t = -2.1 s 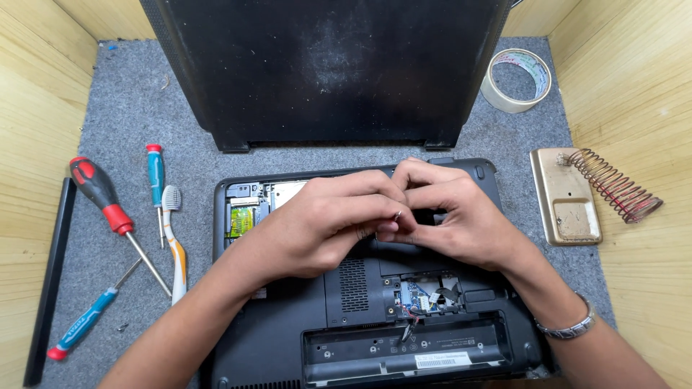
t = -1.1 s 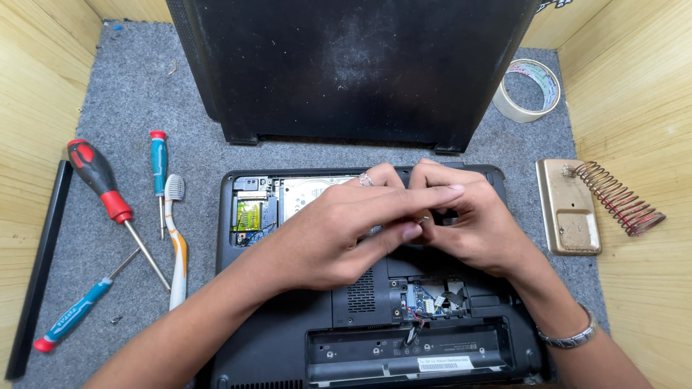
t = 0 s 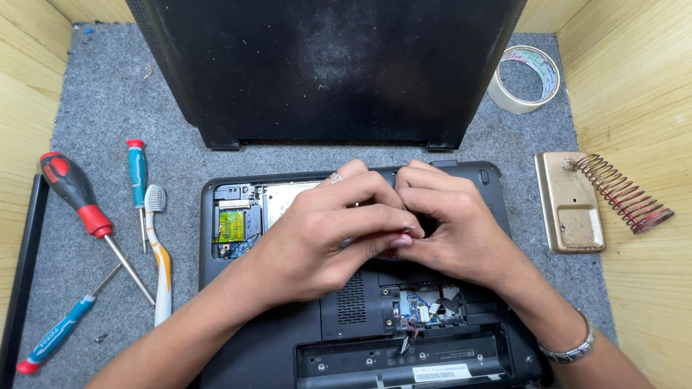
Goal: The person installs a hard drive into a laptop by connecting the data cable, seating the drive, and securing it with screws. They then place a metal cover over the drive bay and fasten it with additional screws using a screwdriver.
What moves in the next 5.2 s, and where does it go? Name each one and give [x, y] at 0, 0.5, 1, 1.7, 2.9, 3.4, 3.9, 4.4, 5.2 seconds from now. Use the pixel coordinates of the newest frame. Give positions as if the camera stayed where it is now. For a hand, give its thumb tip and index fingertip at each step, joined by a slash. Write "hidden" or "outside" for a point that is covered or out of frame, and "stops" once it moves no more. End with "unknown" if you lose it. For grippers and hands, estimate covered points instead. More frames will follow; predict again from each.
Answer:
thin red precision screwdriver: [394, 229] [392, 225] [387, 221] [363, 205] [373, 234] hidden hidden hidden [201, 287]
left hand: [406, 235]/[419, 230] [397, 231]/[419, 229] [390, 225]/[408, 224] [364, 197]/[384, 188] [395, 240]/[397, 234] [342, 165]/[338, 157] [168, 141]/[191, 131] [42, 298]/[56, 290] [235, 262]/[236, 264]
right hand: [373, 236]/[419, 233] [375, 238]/[401, 239] [373, 240]/[404, 241] [403, 194]/[390, 185] [432, 172]/[426, 172] [426, 162]/[420, 158] [430, 163]/[424, 158] [431, 159]/[425, 155] [407, 263]/[383, 200]

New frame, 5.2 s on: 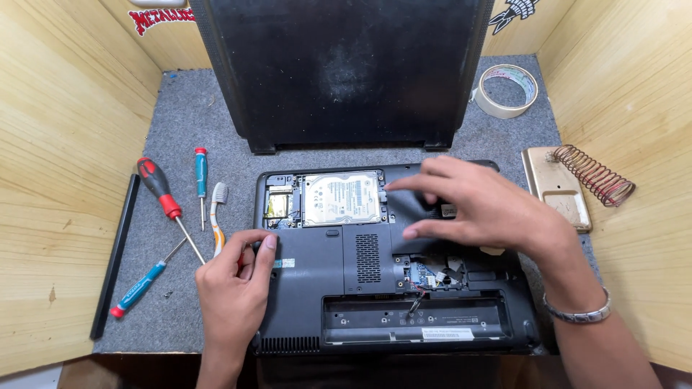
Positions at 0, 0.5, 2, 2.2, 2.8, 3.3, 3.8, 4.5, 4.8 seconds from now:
thin red precision screwdriver: [245, 259] [243, 257] [130, 306] [138, 302] [160, 294] [238, 270] [240, 268] [270, 223] [359, 172]
tiny metal screw: hidden hidden [162, 283] [168, 280] [205, 267] [279, 254] [282, 254] [320, 222] [395, 192]
left hand: [271, 241]/[272, 244] [271, 240]/[272, 245] [103, 318]/[133, 301] [111, 311]/[140, 297] [128, 304]/[165, 289] [212, 274]/[241, 266] [215, 270]/[242, 265] [244, 214]/[277, 216] [349, 154]/[372, 168]
right hand: [407, 239]/[387, 190] [370, 292]/[355, 259] [414, 182]/[397, 170] [415, 183]/[401, 173] [414, 185]/[397, 174] [412, 187]/[394, 173] [413, 187]/[394, 172] [410, 186]/[405, 177] [428, 173]/[411, 168]

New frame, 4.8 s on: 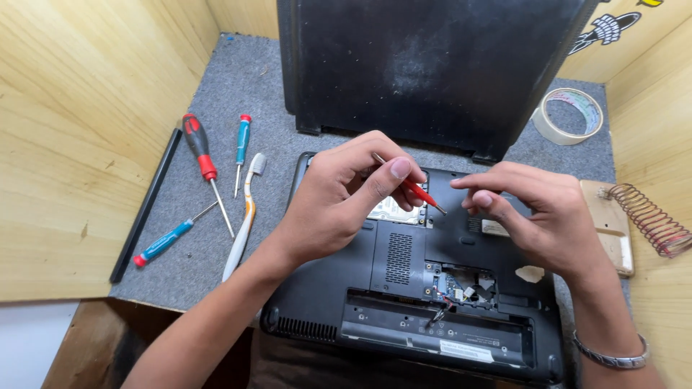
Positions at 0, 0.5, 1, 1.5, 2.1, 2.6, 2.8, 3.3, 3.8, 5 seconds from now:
thin red precision screwdriver: [410, 185] [420, 171] [413, 167] [414, 166] [413, 162] [410, 159] [411, 159] [410, 160] [412, 163] hidden
tiny metal screw: [444, 213] [457, 193] hidden hidden hidden hidden hidden hidden hidden hidden
left hand: [405, 164]/[423, 182] [412, 153]/[424, 173] [409, 149]/[417, 171] [410, 147]/[416, 169] [412, 143]/[415, 164] [411, 140]/[415, 160] [412, 140]/[416, 160] [411, 140]/[414, 161] [413, 145]/[417, 164] [423, 361]/[392, 350]
right hand: [474, 197]/[455, 187] [458, 206]/[461, 207] [554, 139]/[565, 151] [519, 160]/[520, 154] [485, 181]/[505, 180] [473, 197]/[491, 195] [469, 206]/[485, 199] [473, 215]/[485, 208] [470, 219]/[495, 217] [480, 218]/[504, 218]

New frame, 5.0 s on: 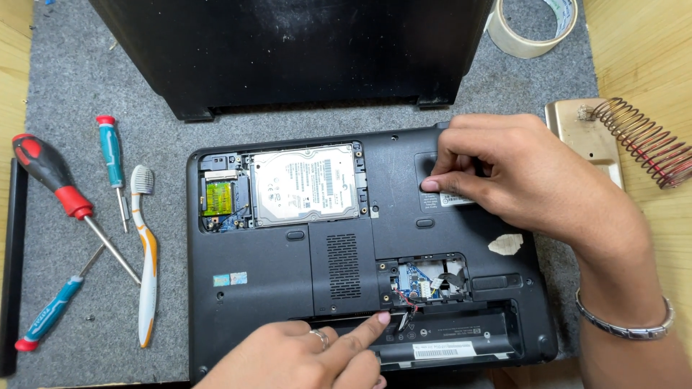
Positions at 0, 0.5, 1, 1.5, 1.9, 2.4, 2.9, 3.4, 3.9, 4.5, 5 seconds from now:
thin red precision screwdriver: hidden hidden hidden [319, 220] [271, 206] [238, 192] hidden hidden hidden hidden hidden
silver laptop hard drive: [306, 186] [306, 186] [306, 186] [306, 186] [306, 186] [306, 186] [306, 186] [306, 186] [328, 192] [315, 191] [324, 183]
left hand: [381, 376]/[344, 372] [387, 367]/[353, 375] [390, 369]/[363, 385] [344, 164]/[331, 221] [269, 155]/[283, 208] [218, 130]/[254, 187] [291, 165]/[282, 166] [332, 190]/[350, 160] [342, 181]/[370, 167] [299, 159]/[332, 142] [344, 187]/[385, 167]
right hand: [422, 189]/[451, 183] [429, 188]/[456, 183] [427, 190]/[451, 185] [431, 210]/[449, 194] [452, 195]/[435, 191] [431, 198]/[440, 196] [433, 193]/[438, 192] [431, 192]/[438, 191] [434, 188]/[439, 190] stops

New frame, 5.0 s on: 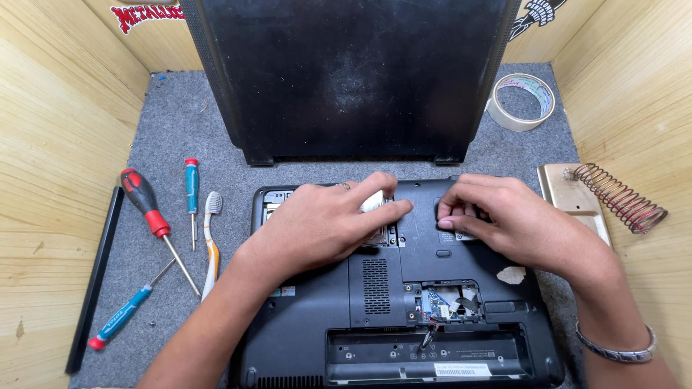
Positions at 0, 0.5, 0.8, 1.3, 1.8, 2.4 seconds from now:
silver laptop hard drive: [357, 213] [317, 222] [307, 240] [339, 263] [333, 275] [331, 287]
left hand: [369, 220]/[402, 204] [345, 212]/[338, 203] [245, 194]/[289, 215] [305, 164]/[330, 218] [306, 170]/[328, 214] [307, 175]/[328, 216]
right hand: [440, 223]/[445, 224] [439, 223]/[446, 223] [438, 221]/[445, 223] [434, 228]/[443, 226] [329, 248]/[346, 238] [331, 232]/[346, 233]

